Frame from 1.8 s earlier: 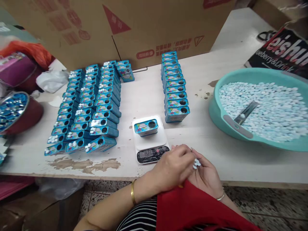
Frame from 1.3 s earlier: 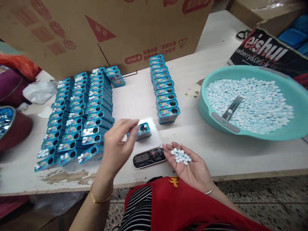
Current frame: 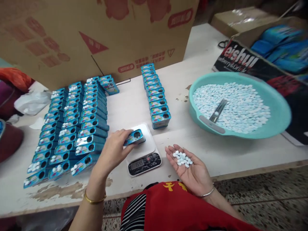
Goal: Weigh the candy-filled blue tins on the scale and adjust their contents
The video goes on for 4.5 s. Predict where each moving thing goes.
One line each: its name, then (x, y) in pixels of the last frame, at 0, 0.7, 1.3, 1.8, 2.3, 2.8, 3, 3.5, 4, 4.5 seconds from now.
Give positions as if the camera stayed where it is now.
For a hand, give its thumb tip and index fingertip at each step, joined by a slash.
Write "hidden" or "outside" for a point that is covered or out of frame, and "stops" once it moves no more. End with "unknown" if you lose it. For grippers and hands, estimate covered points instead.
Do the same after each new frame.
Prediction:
blue candy tin: (134, 138) (163, 126) stops
blue candy tin: (110, 87) (110, 87) (112, 93) (139, 137) (135, 138) stops
handful of white candies: (182, 158) (189, 156) (189, 150) (192, 163) (186, 173) (183, 170) (174, 165) (163, 155) (189, 169) (186, 170)
left hand: (137, 143)/(134, 131) (145, 109)/(140, 95) (113, 93)/(112, 93) (139, 138)/(136, 136) (182, 180)/(186, 171) (179, 174)/(179, 172) (171, 169)/(172, 169) (139, 135)/(142, 134) (180, 170)/(182, 168) (181, 173)/(182, 174)
right hand: (181, 151)/(177, 146) (186, 150)/(183, 143) (187, 144)/(183, 138) (191, 155)/(186, 150) (177, 161)/(170, 157) (175, 160)/(168, 154) (167, 155)/(161, 151) (161, 148)/(155, 145) (179, 158)/(172, 152) (178, 160)/(169, 154)

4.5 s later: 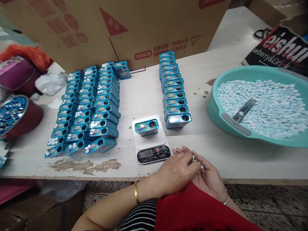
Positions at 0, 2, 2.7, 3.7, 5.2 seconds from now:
blue candy tin: (122, 70) (122, 66) (159, 131) (148, 128) (148, 128)
handful of white candies: (198, 164) hidden (209, 168) (189, 171) (191, 167)
left hand: (192, 167)/(193, 167) (124, 63)/(123, 64) (165, 139)/(165, 136) (181, 169)/(186, 170) (181, 166)/(186, 163)

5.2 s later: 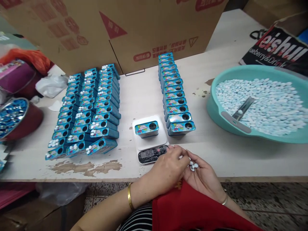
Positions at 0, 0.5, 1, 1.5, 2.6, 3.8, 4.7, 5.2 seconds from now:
handful of white candies: (193, 166) (180, 150) (195, 157) (194, 161) (205, 167) (190, 166) (176, 161) (168, 155)
left hand: (182, 165)/(187, 162) (155, 127)/(159, 125) (124, 116)/(126, 113) (134, 118)/(135, 118) (149, 141)/(143, 127) (182, 164)/(184, 154) (138, 135)/(139, 125) (149, 123)/(151, 123)
right hand: (183, 153)/(178, 146) (179, 140)/(171, 137) (192, 149)/(187, 144) (192, 152)/(186, 148) (199, 158)/(197, 154) (186, 155)/(180, 154) (173, 151)/(164, 150) (166, 144)/(158, 145)

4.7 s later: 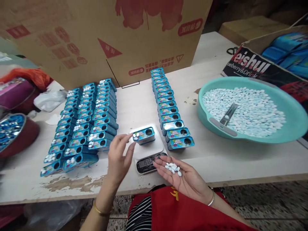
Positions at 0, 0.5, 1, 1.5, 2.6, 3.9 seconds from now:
handful of white candies: (173, 169) (165, 162) (169, 156) (162, 148) (183, 175) (177, 162)
left hand: (136, 144)/(137, 135) (146, 133)/(148, 132) (165, 160)/(168, 156) (152, 138)/(154, 136) (125, 136)/(125, 136) (150, 140)/(146, 122)
right hand: (170, 158)/(162, 158) (163, 152)/(155, 153) (165, 142)/(159, 144) (162, 139)/(156, 136) (177, 168)/(170, 163) (177, 152)/(166, 150)

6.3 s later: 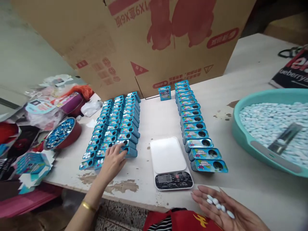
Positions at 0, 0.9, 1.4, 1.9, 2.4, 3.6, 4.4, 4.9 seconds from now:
blue candy tin: (126, 151) (167, 146) stops
handful of white candies: (219, 205) (216, 202) (212, 198) (194, 181) (189, 171) (189, 151) (213, 176) hidden
left hand: (126, 157)/(126, 154) (158, 144)/(156, 137) (147, 150)/(148, 145) (161, 151)/(162, 150) (182, 159)/(185, 157) (174, 147)/(180, 144) (186, 159)/(190, 155) (241, 225)/(240, 226)
right hand: (216, 191)/(200, 189) (213, 187)/(198, 186) (208, 184)/(194, 183) (192, 167)/(179, 167) (192, 155)/(180, 158) (205, 143)/(188, 142) (211, 153)/(190, 149) (243, 190)/(216, 181)

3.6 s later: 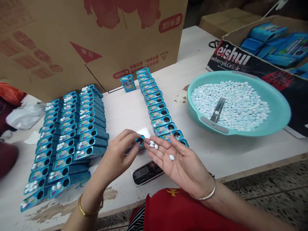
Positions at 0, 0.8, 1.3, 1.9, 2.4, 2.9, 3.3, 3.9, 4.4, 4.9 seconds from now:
blue candy tin: (138, 142) (138, 142) (138, 142) (138, 142) (138, 142) (138, 142) (138, 142) (138, 142) (138, 142) (139, 149)
handful of white candies: (155, 146) (178, 163) hidden hidden hidden hidden hidden hidden hidden hidden
handful of white candies: hidden hidden hidden hidden hidden hidden hidden (163, 133) (188, 139) (156, 166)
left hand: (141, 146)/(146, 141) (153, 156)/(156, 150) (203, 195)/(202, 195) (139, 147)/(138, 142) (113, 152)/(113, 151) (107, 157)/(108, 158) (111, 161)/(112, 163) (106, 166)/(108, 167) (110, 163)/(111, 163) (136, 152)/(135, 143)
right hand: (167, 134)/(152, 136) (174, 141)/(157, 143) (201, 164)/(182, 163) (215, 153)/(200, 148) (223, 120)/(222, 102) unknown

